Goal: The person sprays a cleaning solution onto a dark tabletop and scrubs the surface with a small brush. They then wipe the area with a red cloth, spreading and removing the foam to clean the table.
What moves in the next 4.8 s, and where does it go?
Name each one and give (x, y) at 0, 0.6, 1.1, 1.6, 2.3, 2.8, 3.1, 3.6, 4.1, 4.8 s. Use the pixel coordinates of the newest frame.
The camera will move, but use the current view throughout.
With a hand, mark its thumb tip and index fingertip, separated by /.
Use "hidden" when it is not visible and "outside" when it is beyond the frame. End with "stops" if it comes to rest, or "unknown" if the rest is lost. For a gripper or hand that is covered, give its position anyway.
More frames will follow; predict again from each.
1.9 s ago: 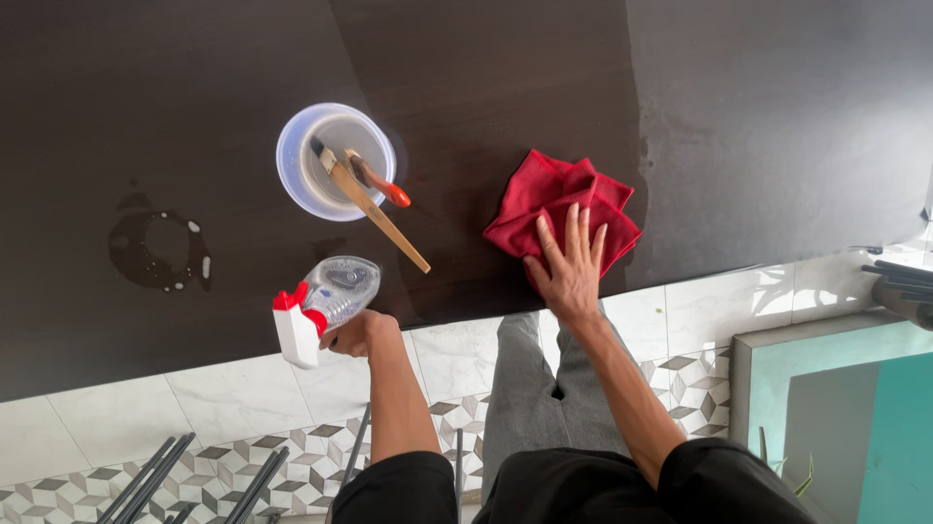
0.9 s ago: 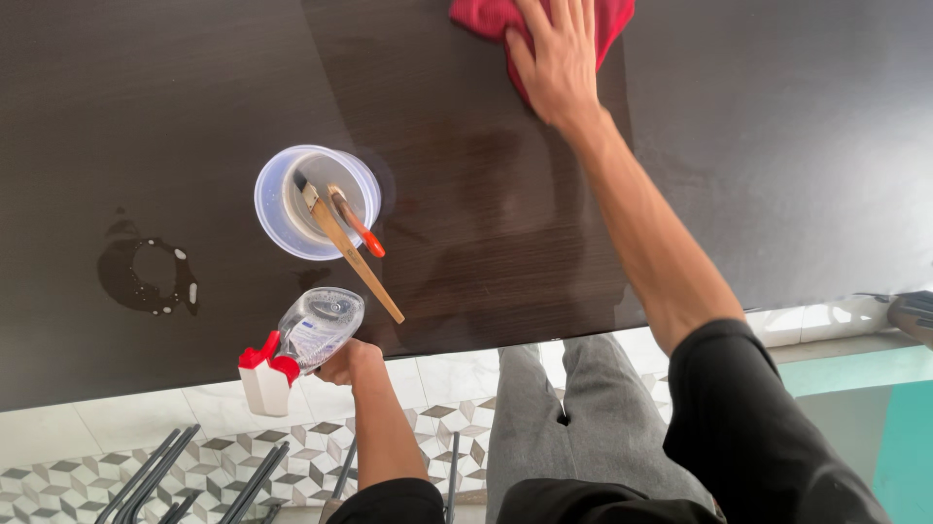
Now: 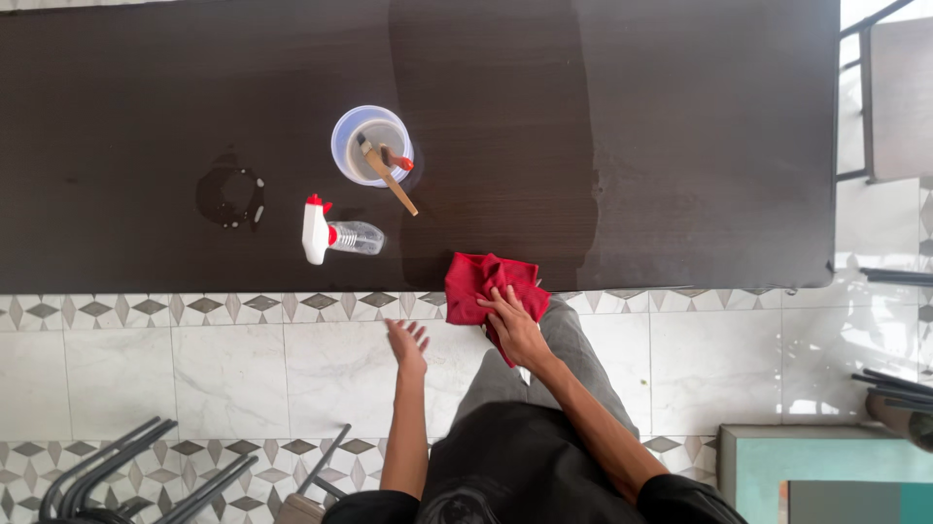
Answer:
red cloth: (494, 291) (526, 235) (561, 183) (550, 175) (548, 189) (551, 187) (542, 192) (508, 189) stops
clear spray bottle with white and red trigger: (340, 234) (340, 234) (340, 234) (340, 234) (340, 234) (340, 234) (340, 234) (340, 234) (309, 164) (442, 159)
round translucent plastic tub: (372, 146) (372, 146) (372, 146) (372, 146) (372, 146) (372, 146) (372, 146) (372, 146) (356, 95) (556, 81)
left hand: (383, 315)/(402, 314) (492, 220)/(486, 206) (512, 194)/(485, 174) (504, 202)/(493, 203) (525, 238)/(489, 230) (512, 215)/(493, 212) (506, 211)/(487, 190) (361, 205)/(314, 204) (333, 162)/(313, 152) (457, 157)/(445, 148)
right hand: (491, 311)/(482, 298) (553, 214)/(542, 205) (580, 197)/(573, 174) (573, 207)/(585, 202) (574, 206)/(597, 184) (564, 221)/(590, 219) (578, 225)/(599, 209) (413, 83)/(420, 89) (398, 107)/(406, 117) (592, 120)/(594, 127)

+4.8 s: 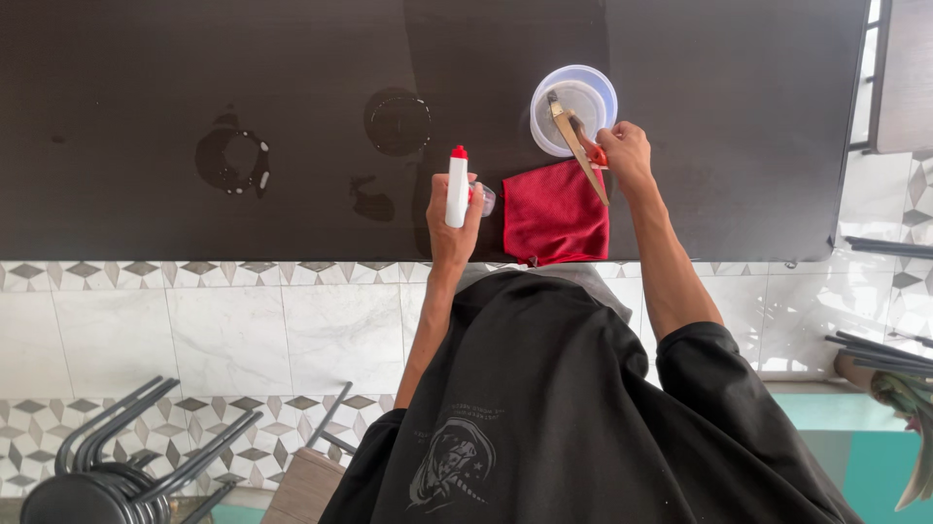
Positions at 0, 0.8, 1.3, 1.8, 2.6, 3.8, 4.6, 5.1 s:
clear spray bottle with white and red trigger: (465, 194) (531, 194) (532, 195) (522, 193) (513, 189) (506, 189) (501, 182) (493, 175)
round translucent plastic tub: (573, 111) (501, 90) stops
long wooden-handled brush: (577, 150) (556, 142) (549, 145) (552, 143) (595, 96) (638, 95) (840, 82) (830, 89)
left hand: (478, 189)/(466, 181) (547, 188)/(535, 187) (551, 184)/(538, 186) (544, 186)/(531, 187) (524, 173)/(514, 176) (519, 175)/(504, 174) (515, 167)/(498, 159) (505, 161)/(493, 152)
right hand: (602, 138)/(603, 144) (567, 171)/(567, 193) (583, 164)/(577, 189) (594, 167)/(578, 184) (652, 129)/(636, 148) (701, 85)/(693, 87) (921, 87)/(908, 98) (889, 115)/(862, 122)

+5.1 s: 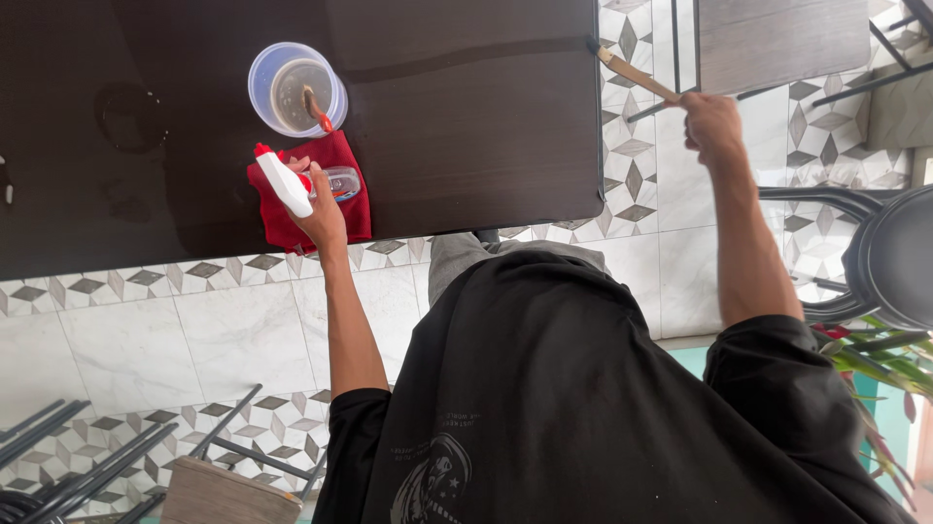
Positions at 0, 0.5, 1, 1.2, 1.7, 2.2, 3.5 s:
clear spray bottle with white and red trigger: (306, 183) (294, 175) (301, 170) (299, 164) (308, 181) (343, 191) (374, 176)
long wooden-handled brush: (637, 76) (616, 81) (616, 139) (618, 167) (620, 236) (638, 257) (556, 242)
left hand: (315, 168)/(301, 159) (305, 159)/(293, 152) (315, 153)/(300, 147) (317, 150)/(302, 145) (334, 173)/(316, 164) (368, 185)/(349, 175) (399, 173)/(379, 163)
right hand: (687, 99)/(670, 107) (654, 121)/(630, 129) (649, 177)/(630, 181) (649, 208)/(630, 210) (651, 280)/(633, 279) (657, 299)/(638, 295) (595, 282)/(577, 284)

